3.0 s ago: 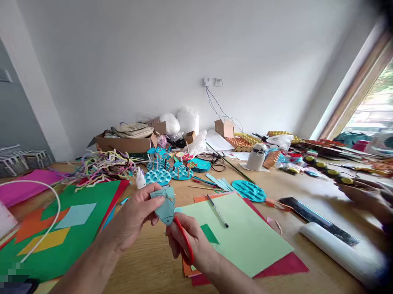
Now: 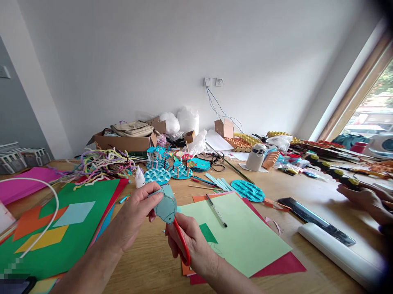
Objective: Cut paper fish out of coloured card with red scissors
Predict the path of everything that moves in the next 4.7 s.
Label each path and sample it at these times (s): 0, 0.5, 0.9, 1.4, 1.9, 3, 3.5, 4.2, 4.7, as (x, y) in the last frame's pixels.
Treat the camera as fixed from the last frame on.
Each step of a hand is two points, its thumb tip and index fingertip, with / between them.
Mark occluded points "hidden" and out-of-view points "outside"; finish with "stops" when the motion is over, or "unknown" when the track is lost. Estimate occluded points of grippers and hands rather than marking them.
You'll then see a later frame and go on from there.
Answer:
red-handled scissors: (179, 234) (179, 235) (179, 236) (180, 236) (180, 237) (181, 236) (180, 234) (181, 216) (184, 205)
light blue paper fish: (166, 205) (168, 205) (169, 205) (169, 206) (168, 207) (167, 213) (165, 215) (156, 210) (167, 220)
left hand: (166, 192)/(164, 201) (167, 192)/(164, 201) (168, 193)/(164, 203) (167, 193)/(165, 202) (166, 193)/(162, 205) (168, 195)/(163, 207) (167, 196)/(161, 207) (160, 192)/(154, 203) (170, 202)/(165, 212)
right hand: (167, 219)/(171, 239) (165, 218)/(171, 238) (165, 222)/(168, 237) (166, 221)/(174, 239) (167, 223)/(172, 235) (166, 220)/(173, 236) (165, 222)/(173, 238) (174, 208)/(172, 221) (171, 218)/(177, 208)

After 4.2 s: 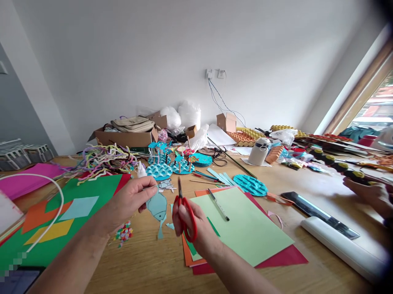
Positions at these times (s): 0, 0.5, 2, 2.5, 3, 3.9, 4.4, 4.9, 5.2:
red-handled scissors: (184, 211) (186, 200) hidden hidden (274, 224) (193, 176) (274, 232) (248, 238) (194, 179)
light blue paper fish: (158, 205) (169, 215) (163, 189) (160, 186) (162, 187) (165, 181) (151, 178) (143, 177) (159, 186)
left hand: (162, 188)/(156, 198) (173, 197)/(167, 207) (166, 192)/(167, 189) (165, 188)/(164, 184) (166, 189)/(165, 183) (172, 185)/(170, 191) (165, 182)/(160, 190) (159, 179)/(155, 191) (171, 189)/(168, 200)
right hand: (176, 203)/(174, 216) (174, 213)/(179, 203) unknown

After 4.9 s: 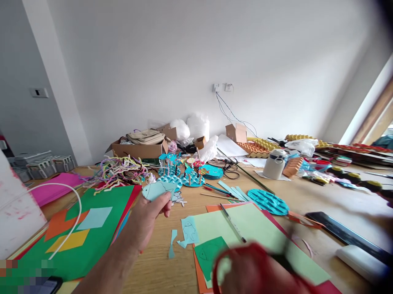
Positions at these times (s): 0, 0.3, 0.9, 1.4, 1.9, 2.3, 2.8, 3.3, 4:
red-handled scissors: (270, 265) (207, 195) (200, 207) (189, 233) stops
light blue paper fish: (158, 191) (172, 201) (165, 192) (162, 190) (164, 192) stops
left hand: (172, 194)/(168, 206) (184, 204)/(181, 216) (175, 198)/(174, 205) (176, 195)/(176, 195) stops
right hand: (205, 228)/(202, 228) (188, 197)/(195, 195) (188, 200)/(191, 210) (181, 229)/(186, 242) (181, 230)/(189, 243) (180, 230)/(187, 243) stops

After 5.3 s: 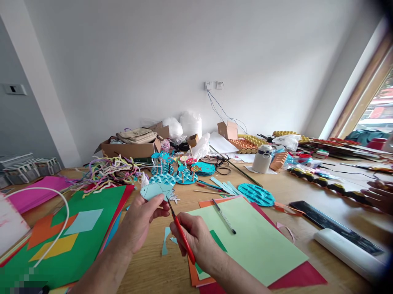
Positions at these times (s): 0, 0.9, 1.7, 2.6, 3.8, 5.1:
light blue paper fish: (156, 192) (155, 193) (155, 199) (154, 203) (159, 206) (161, 211)
left hand: (167, 194)/(167, 197) (164, 192)/(157, 187) (161, 193)/(162, 190) (165, 195)/(163, 203) (166, 195)/(165, 198) (169, 198)/(166, 208)
right hand: (173, 225)/(180, 237) (172, 226)/(177, 239) (171, 228)/(176, 239) (168, 230)/(172, 242) (168, 227)/(174, 240) (168, 224)/(174, 238)

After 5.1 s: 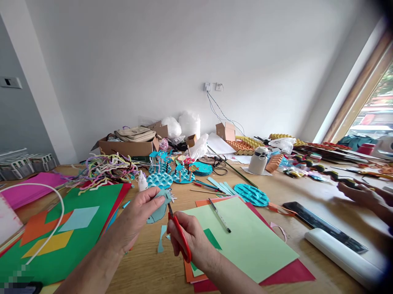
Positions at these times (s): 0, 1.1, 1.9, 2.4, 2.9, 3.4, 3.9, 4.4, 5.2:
red-handled scissors: (178, 228) (178, 229) (178, 228) (175, 226) (179, 217) (196, 202) (191, 206) (177, 225) (176, 229)
light blue paper fish: (158, 207) (159, 209) (159, 212) (149, 211) (159, 227) (174, 199) (169, 200) (150, 182) (156, 185)
left hand: (167, 195)/(164, 205) (168, 196)/(164, 206) (171, 201)/(171, 206) (161, 204)/(158, 208) (158, 230)/(157, 226) (172, 196)/(170, 204) (175, 204)/(175, 209) (158, 187)/(157, 191) (165, 191)/(165, 193)
right hand: (165, 221)/(170, 235) (166, 219)/(171, 235) (166, 218)/(172, 234) (168, 217)/(168, 237) (164, 230)/(172, 220) (183, 204)/(189, 203) (177, 209)/(183, 205) (168, 217)/(173, 231) (165, 225)/(174, 238)

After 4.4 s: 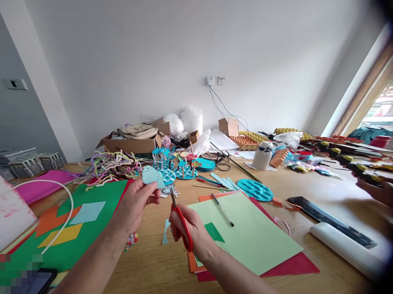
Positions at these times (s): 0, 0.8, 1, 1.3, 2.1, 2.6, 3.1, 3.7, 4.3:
left hand: (160, 182)/(160, 186) (167, 185)/(168, 187) (168, 186)/(168, 187) (167, 186)/(167, 187) (166, 186)/(166, 188) (166, 186)/(166, 187) (166, 186)/(167, 189) (166, 186)/(167, 188) (167, 189)/(168, 191)
right hand: (170, 210)/(176, 224) (168, 218)/(177, 230) stops

